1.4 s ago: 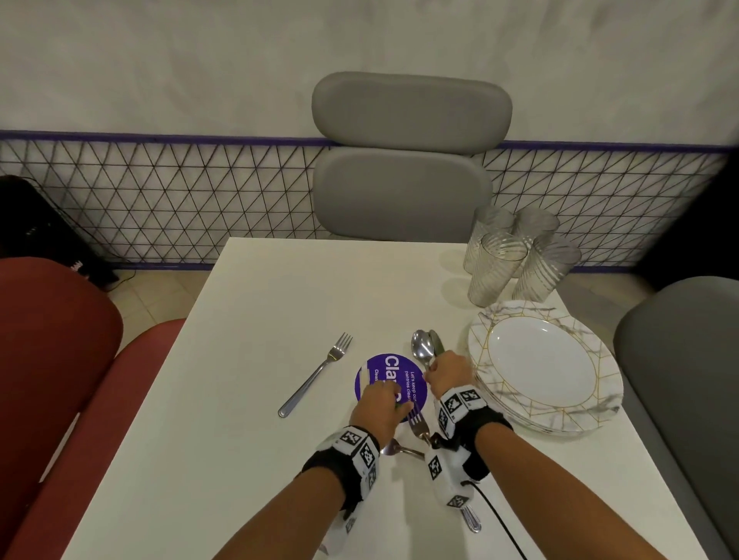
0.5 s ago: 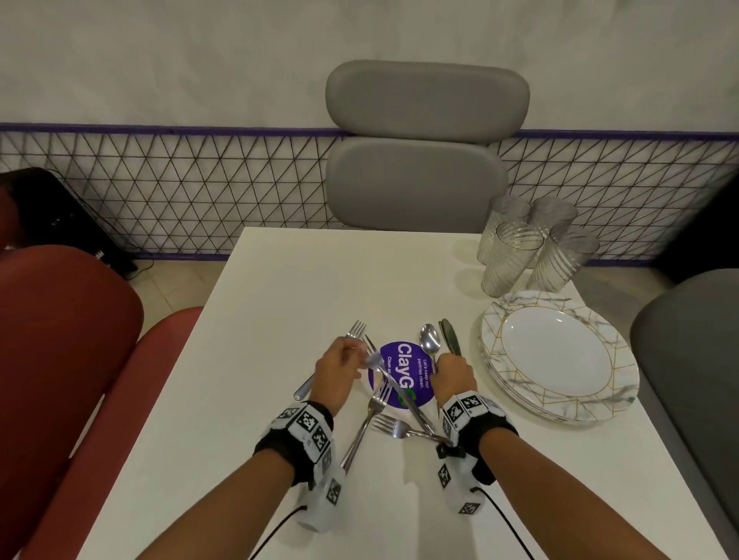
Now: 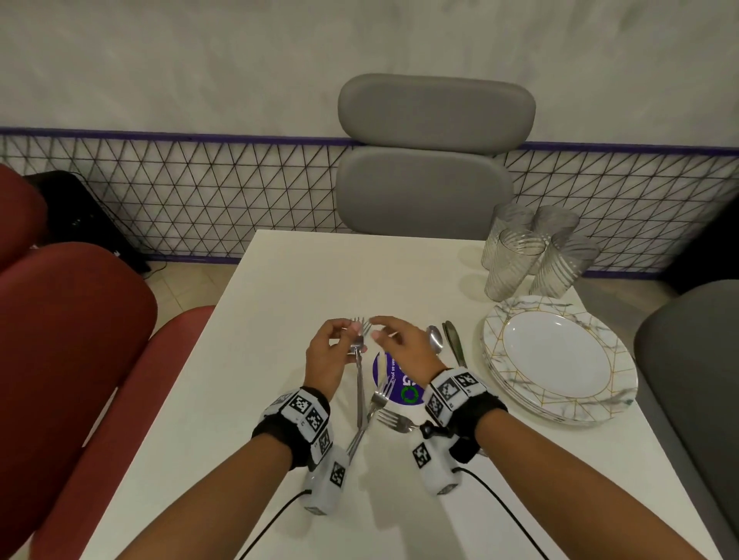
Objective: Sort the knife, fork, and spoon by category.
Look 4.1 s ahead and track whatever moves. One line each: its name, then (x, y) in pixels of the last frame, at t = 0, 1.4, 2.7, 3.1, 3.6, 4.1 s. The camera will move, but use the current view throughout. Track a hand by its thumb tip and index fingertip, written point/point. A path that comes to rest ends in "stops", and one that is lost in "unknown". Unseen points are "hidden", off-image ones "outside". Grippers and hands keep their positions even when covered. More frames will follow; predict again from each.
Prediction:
bunch of silver forks: (359, 372) (339, 377) (305, 367) (272, 363) (258, 352) (342, 391)
silver fork: (335, 354) (335, 354) (324, 357) (330, 358) (307, 374) (338, 392)
left hand: (355, 322)/(353, 325) (336, 382)/(344, 386) (300, 368)/(311, 386) (272, 365)/(284, 379) (258, 354)/(275, 367) (344, 370)/(359, 390)
right hand: (373, 329)/(368, 321) (379, 379)/(379, 368) (337, 326)/(337, 322) (362, 339)/(367, 327) (349, 340)/(337, 336) (373, 336)/(366, 321)

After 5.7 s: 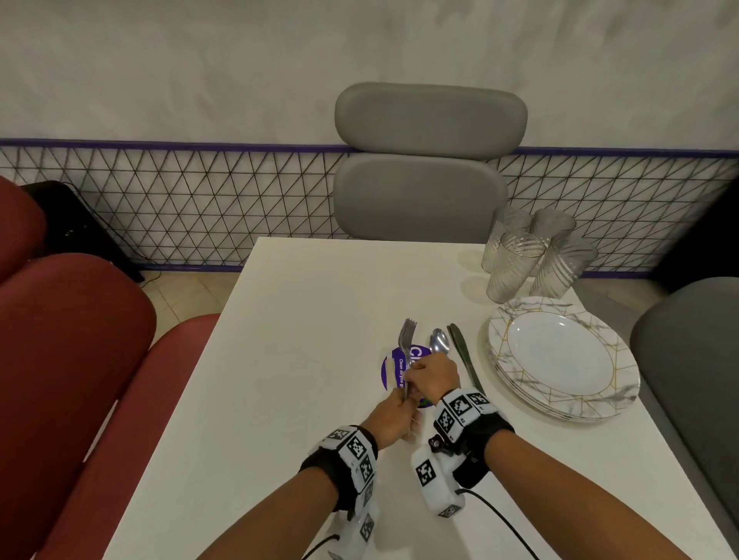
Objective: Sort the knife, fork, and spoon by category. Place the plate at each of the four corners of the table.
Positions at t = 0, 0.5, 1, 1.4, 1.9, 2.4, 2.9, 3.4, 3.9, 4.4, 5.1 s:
bunch of silver forks: (408, 364) (412, 372) (413, 377) (424, 373) stops
white marble-rimmed plate: (561, 353) (561, 353) (561, 353) (561, 353) (561, 353) (558, 357) (530, 331) (539, 354) (569, 383) (548, 382) (547, 382)
white marble-rimmed plate: hidden hidden hidden hidden hidden hidden hidden (408, 363) (313, 367) (330, 365) (338, 365)
left hand: (419, 388)/(418, 401) (363, 385)/(370, 392) (357, 394)/(368, 393) (363, 369)/(372, 368) (492, 338)/(476, 327) (523, 332)/(477, 329) (470, 295)/(461, 310) (350, 343)/(332, 346) (247, 361)/(223, 369) (270, 356)/(253, 361) (276, 354)/(257, 359)
right hand: (410, 375)/(416, 384) (416, 370)/(416, 374) (417, 388)/(418, 383) (418, 368)/(427, 368) (567, 350)/(597, 333) (590, 379)/(631, 370) (566, 354)/(579, 350) (614, 373)/(617, 372) (607, 432)/(621, 427) (599, 436)/(620, 436) (597, 431)/(620, 431)

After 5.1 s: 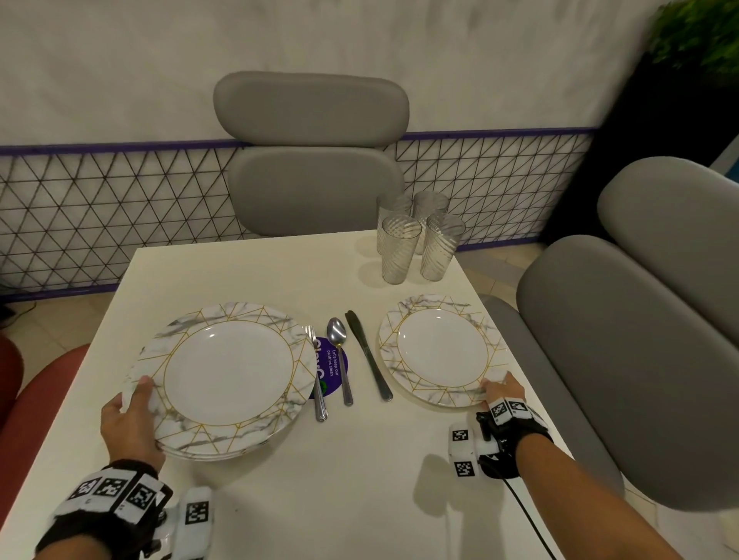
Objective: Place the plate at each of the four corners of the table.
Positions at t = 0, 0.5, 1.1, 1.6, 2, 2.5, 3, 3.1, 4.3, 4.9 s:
white marble-rimmed plate: (227, 373) (234, 375) (248, 363) (273, 291) (310, 268) (307, 274) (309, 272) (311, 273) (305, 270) (305, 270)
white marble-rimmed plate: hidden hidden hidden (202, 346) (161, 357) (169, 360) (169, 357) (170, 358) (156, 387) (137, 399)
white marble-rimmed plate: hidden hidden hidden hidden hidden hidden hidden hidden (2, 519) outside
left hand: (146, 376)/(130, 384) (153, 376)/(140, 383) (169, 366)/(156, 376) (130, 350)/(135, 359) (78, 367)/(74, 382) (85, 368)/(83, 381) (92, 370)/(95, 375) (92, 370)/(91, 378) outside outside
right hand: (480, 384)/(500, 379) (482, 385)/(505, 382) (323, 347)/(330, 355) (324, 285)/(325, 284) (345, 279)/(354, 281) (332, 302)/(343, 295) (332, 304)/(342, 299) (334, 307)/(344, 302) (242, 369)/(244, 375) (224, 393)/(220, 400)

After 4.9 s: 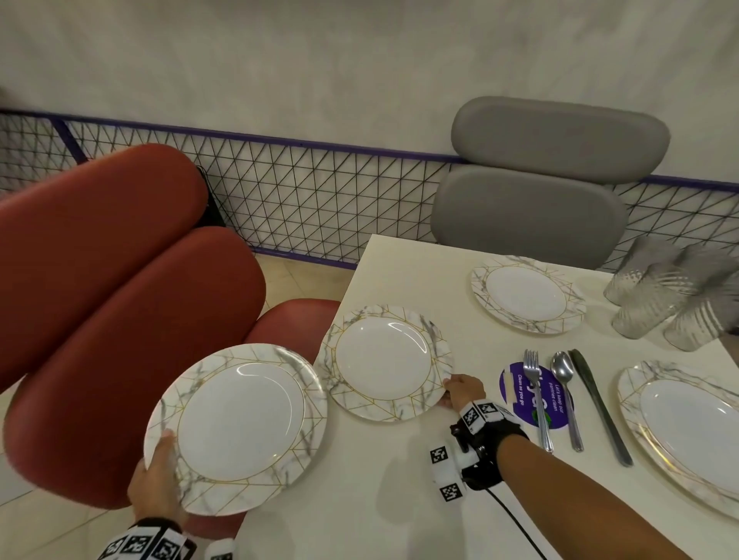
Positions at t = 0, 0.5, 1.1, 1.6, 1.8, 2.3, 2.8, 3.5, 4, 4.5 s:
white marble-rimmed plate: (239, 424) (239, 426) (302, 424) (515, 524) outside outside outside outside outside outside
left hand: (174, 429)/(168, 444) (168, 435)/(167, 445) (238, 405)/(237, 410) (446, 513)/(440, 519) (475, 555)/outside outside outside outside outside (451, 491)/(450, 501)
right hand: (442, 384)/(436, 388) (441, 384)/(437, 385) (453, 387)/(456, 381) (625, 531)/(612, 515) outside/(652, 557) outside outside outside outside (663, 468)/(650, 467)

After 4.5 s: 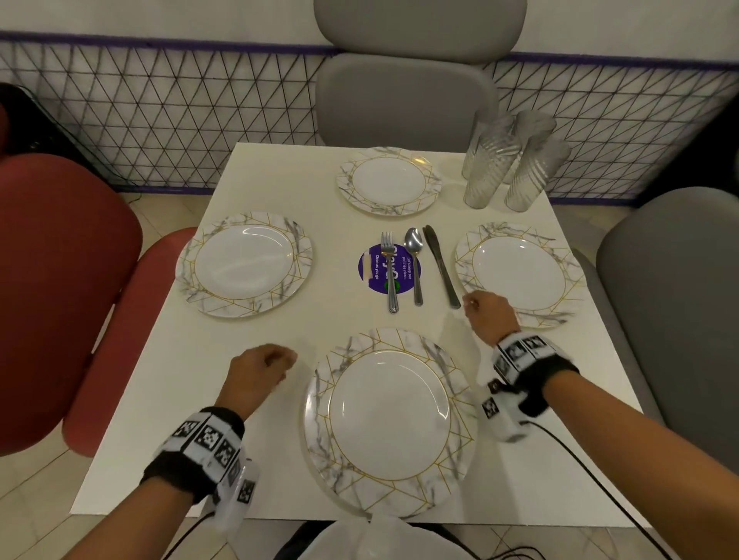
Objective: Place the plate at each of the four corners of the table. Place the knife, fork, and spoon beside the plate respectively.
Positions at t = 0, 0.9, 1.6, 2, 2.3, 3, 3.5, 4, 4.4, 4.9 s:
bunch of table knives: (441, 267) (439, 255) (389, 269) (358, 273) (333, 288) (211, 302) (207, 284) (216, 258) (217, 248) (214, 249)
silver table knife: hidden hidden hidden hidden (351, 274) (341, 223) (323, 229) (312, 194) (311, 171) (314, 166)
left hand: (293, 353)/(294, 361) (336, 306)/(343, 301) (398, 257)/(405, 269) (369, 260)/(373, 268) (348, 271)/(355, 280) (225, 291)/(224, 291) (213, 272)/(220, 269) (218, 241)/(223, 243) (220, 232)/(226, 234) (217, 234)/(223, 235)
right hand: (469, 300)/(465, 303) (432, 288)/(440, 285) (377, 296)/(371, 297) (410, 231)/(405, 237) (374, 234)/(375, 236) (360, 238)/(358, 242) (349, 260)/(345, 266) (332, 234)/(321, 227) (324, 207)/(318, 200) (323, 206)/(321, 197)

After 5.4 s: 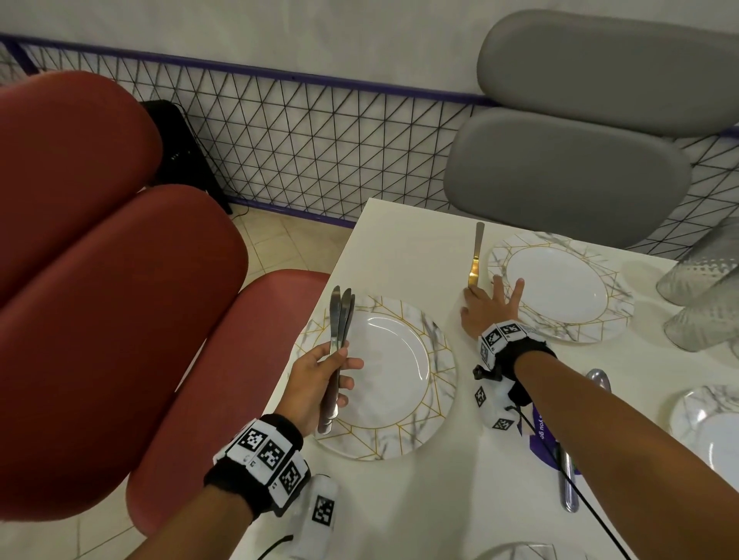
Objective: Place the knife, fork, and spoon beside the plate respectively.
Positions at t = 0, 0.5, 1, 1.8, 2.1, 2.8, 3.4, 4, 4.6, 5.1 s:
bunch of table knives: (335, 357) (335, 357) (332, 359) (356, 403) (291, 425) (248, 409) (236, 409) (232, 405) (405, 455) outside
silver table knife: hidden hidden hidden (375, 378) (359, 428) (334, 459) (335, 450) (330, 446) (302, 430) (302, 430)
silver table knife: hidden hidden hidden hidden hidden hidden hidden hidden (419, 448) outside
left hand: (348, 347)/(353, 345) (347, 349)/(352, 344) (344, 352)/(349, 348) (360, 412)/(359, 415) (295, 452)/(290, 445) (262, 430)/(255, 417) (260, 431)/(236, 420) (254, 425)/(233, 418) (399, 454)/(410, 460) outside
right hand: (464, 304)/(468, 290) (461, 302)/(468, 287) (459, 303)/(468, 287) (413, 337)/(410, 339) (435, 431)/(435, 436) (398, 499)/(402, 520) (395, 494)/(427, 487) (393, 491)/(429, 476) (480, 480)/(479, 461) outside

